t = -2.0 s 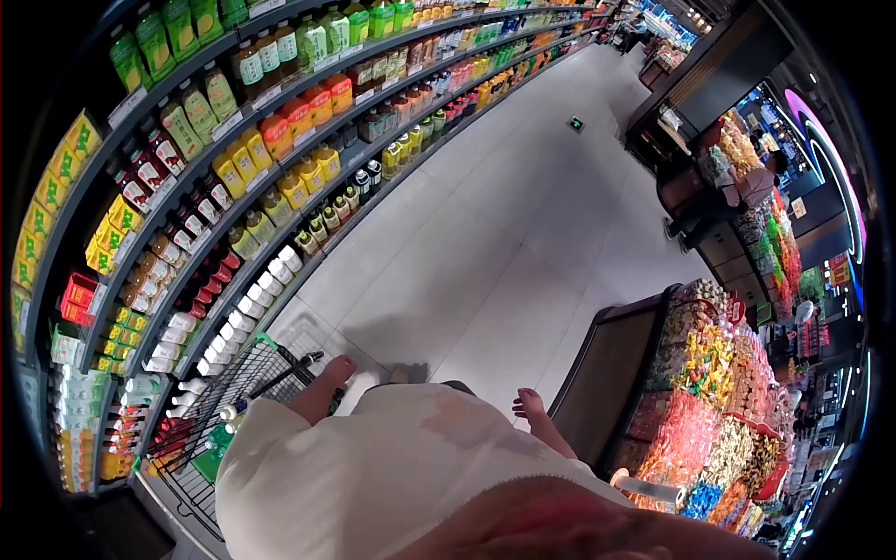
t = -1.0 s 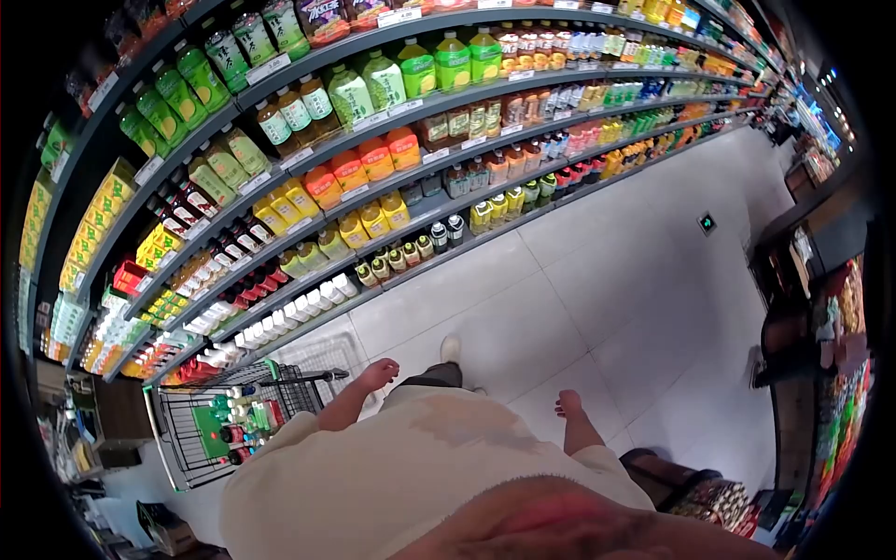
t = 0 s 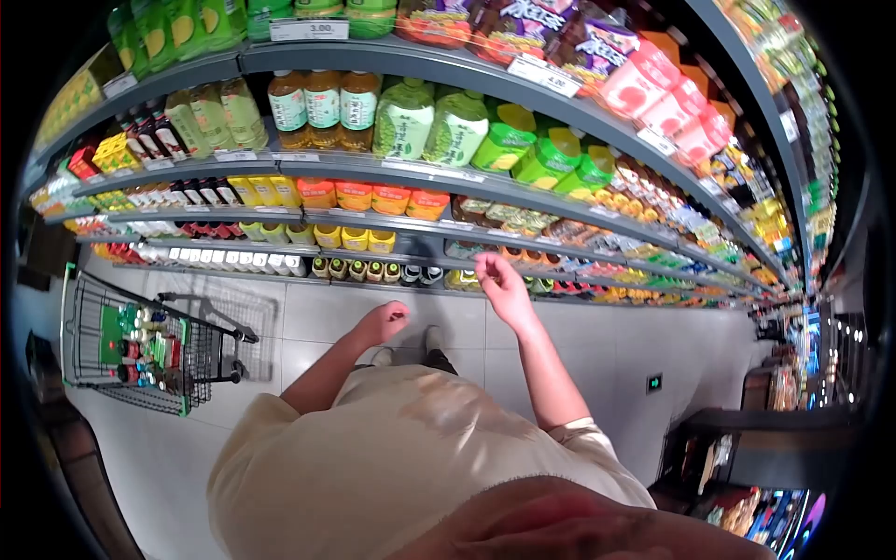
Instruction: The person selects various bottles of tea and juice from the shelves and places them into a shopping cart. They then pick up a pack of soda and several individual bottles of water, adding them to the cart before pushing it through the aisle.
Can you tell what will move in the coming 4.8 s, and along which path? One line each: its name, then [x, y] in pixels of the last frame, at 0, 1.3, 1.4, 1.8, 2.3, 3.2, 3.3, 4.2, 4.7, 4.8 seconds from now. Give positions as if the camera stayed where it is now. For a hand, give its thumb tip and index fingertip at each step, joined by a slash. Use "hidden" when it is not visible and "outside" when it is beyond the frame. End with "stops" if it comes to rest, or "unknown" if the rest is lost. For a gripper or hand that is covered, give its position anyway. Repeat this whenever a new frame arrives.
pale green tea bottle with green cap: [456, 129] [474, 204] [438, 258] [372, 332] [304, 373] [270, 360] [264, 341] [189, 384] [153, 385] [152, 385]
bright green labeled drink bottle with white cap: [504, 140] [504, 140] [504, 140] [504, 140] [492, 142] [412, 242] [369, 262] [212, 257] [141, 316] [144, 328]
left hand: [406, 322]/[408, 317] [372, 276]/[400, 261] [365, 276]/[404, 251] [334, 347]/[373, 325] [279, 394]/[307, 366] [238, 380]/[264, 354] [230, 359]/[256, 338] [179, 388]/[180, 381] [139, 380]/[139, 387] [136, 381]/[137, 387]
right hand: [479, 275]/[478, 260] [501, 222]/[512, 221] [471, 264]/[475, 256] [434, 233]/[434, 201] [486, 126]/[523, 138] [404, 259]/[432, 219] [362, 276]/[374, 233] [200, 270]/[190, 252] [130, 322]/[115, 313] [132, 334]/[119, 328]

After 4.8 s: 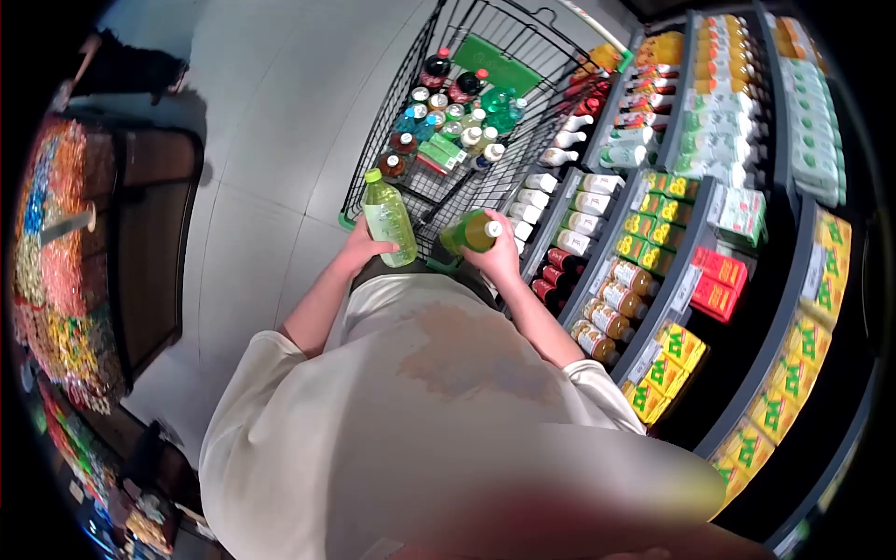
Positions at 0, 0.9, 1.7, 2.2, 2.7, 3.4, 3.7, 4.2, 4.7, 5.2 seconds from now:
wire shopping cart with green trim: [455, 133] [455, 133] [455, 133] [455, 133] [441, 138] [464, 151] [455, 158] [427, 163] [403, 173] [427, 144]
pale green tea bottle with green cap: [389, 220] [390, 255] [436, 208] [434, 184] [426, 210] stops
bright green labeled drink bottle with white cap: [470, 232] [420, 165] [406, 192] stops
left hand: [396, 248]/[392, 209] [411, 279]/[389, 248] [394, 254]/[391, 227] [388, 264]/[388, 236] [380, 271]/[388, 245] [349, 311]/[351, 294] [274, 336]/[273, 335] [233, 310]/[238, 307] [205, 282]/[209, 281] [200, 158]/[205, 159]
right hand: [466, 248]/[489, 212] [420, 170]/[427, 149] [444, 215]/[448, 208] [438, 186]/[441, 176] [452, 273]/[444, 260] [436, 310]/[444, 281] [434, 309]/[444, 285] [361, 283]/[383, 265] [357, 310]/[373, 291] [411, 165]/[415, 168]

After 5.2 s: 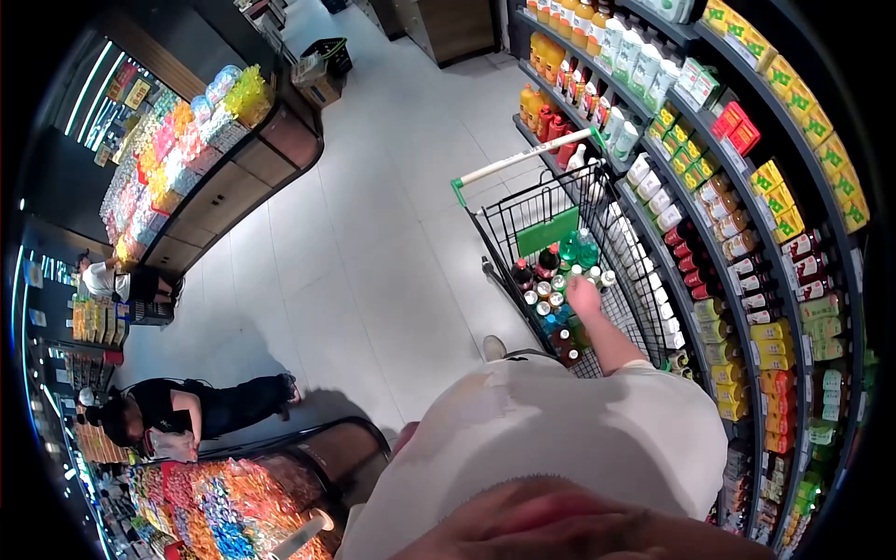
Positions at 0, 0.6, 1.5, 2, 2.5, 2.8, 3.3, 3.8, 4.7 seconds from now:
wire shopping cart with green trim: [564, 266] [551, 234] [578, 211] [571, 229] [562, 186] [565, 194] [569, 210] [582, 269] [645, 324]
left hand: [415, 417]/[417, 416] [388, 368]/[391, 368] [364, 208]/[366, 210] [378, 138]/[379, 142] [507, 95]/[512, 98] [530, 90]/[541, 95] [549, 141]/[570, 150] [562, 178]/[569, 169] [624, 238]/[628, 236]
right hand: [571, 285]/[573, 284] [523, 161]/[533, 164] [533, 164]/[537, 167] [531, 169]/[537, 173] [498, 160]/[510, 163] [470, 175]/[479, 182] [466, 186]/[470, 194] [474, 221]/[478, 228] [530, 275]/[534, 281]

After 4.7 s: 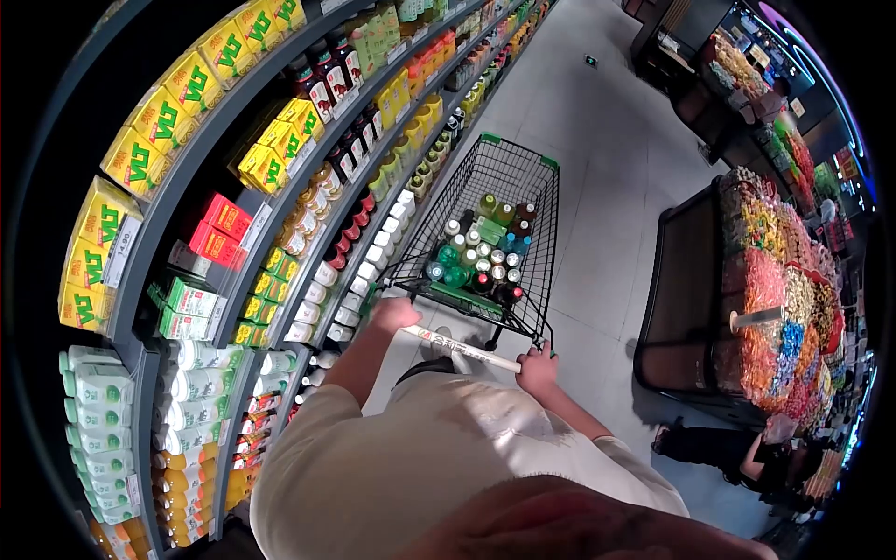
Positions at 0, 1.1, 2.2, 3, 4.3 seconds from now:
wire shopping cart with green trim: [483, 245] [515, 180] [536, 152] [553, 122] [539, 119]
left hand: [417, 315]/[404, 312] [528, 277]/[518, 279] [521, 226]/[518, 225] [566, 142]/[562, 139] [580, 128]/[577, 131]
right hand: [523, 372]/[522, 365] [547, 291]/[545, 271] [636, 263]/[632, 264] [643, 209]/[643, 212] [625, 91]/[623, 95]

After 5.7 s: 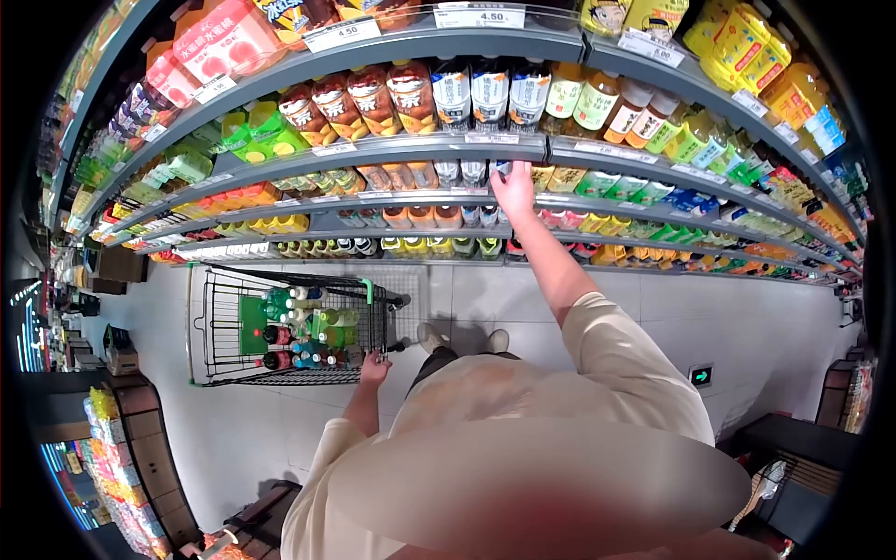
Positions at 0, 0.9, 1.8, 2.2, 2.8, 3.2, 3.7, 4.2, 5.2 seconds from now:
dark tea bottle with white label: [501, 171] [455, 248] [353, 356] [349, 355] [316, 306] [328, 306] [316, 310] stops
dark tea bottle with white label: hidden hidden [494, 173] [460, 190] [453, 322] [470, 326] [394, 309] [325, 309] [325, 308]
left hand: [388, 359]/[377, 349] [408, 312]/[387, 281] [339, 351]/[344, 347] [349, 354]/[334, 352] [320, 305]/[307, 295] [334, 305]/[323, 300] [320, 303]/[307, 299] [334, 315]/[321, 301] [337, 307]/[326, 301]
right hand: [495, 172]/[512, 154] [445, 261]/[448, 233] [471, 155]/[483, 157] [465, 199]/[480, 175] [463, 334]/[462, 306] [474, 339]/[479, 313] [403, 319]/[400, 294] [339, 313]/[328, 287] [484, 340]/[485, 334]

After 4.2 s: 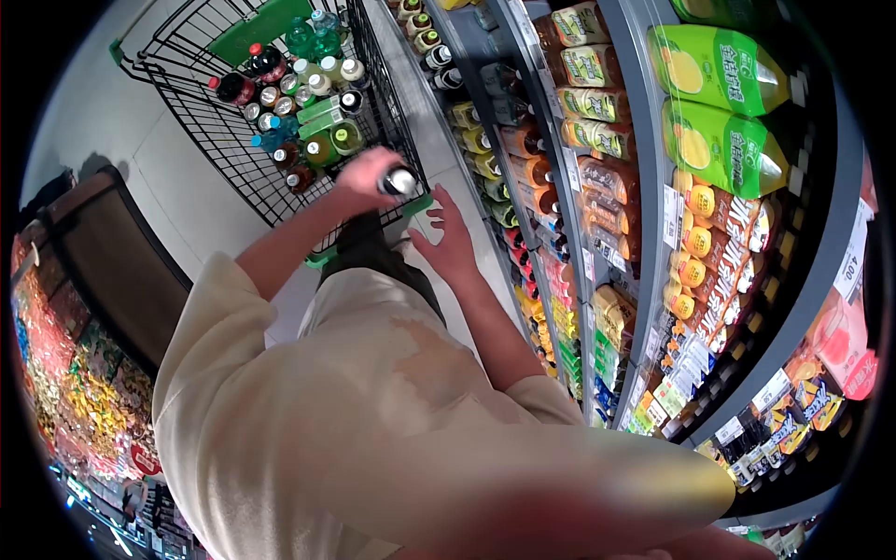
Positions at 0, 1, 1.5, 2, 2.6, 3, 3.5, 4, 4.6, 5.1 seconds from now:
wire shopping cart with green trim: [287, 112] [287, 112] [310, 92] [306, 120] [328, 119] stops
dark tea bottle with white label: [393, 181] [361, 114] [367, 127] hidden hidden hidden hidden hidden hidden hidden
left hand: [394, 198]/[400, 164] [373, 129]/[370, 106] [394, 192]/[380, 187] [414, 224]/[395, 211] [467, 307]/[467, 298] [482, 290]/[480, 288] [500, 281]/[503, 279] [599, 418]/[605, 415] [663, 484]/[669, 488] [662, 479]/[669, 485]
right hand: [414, 230]/[439, 188] [448, 325]/[450, 315] [457, 347]/[460, 336] [445, 376]/[444, 372] [480, 389]/[474, 384] [618, 462]/[626, 464] [695, 480]/[690, 503] [682, 488]/[693, 488] [642, 499]/[647, 500] [622, 460]/[624, 458]

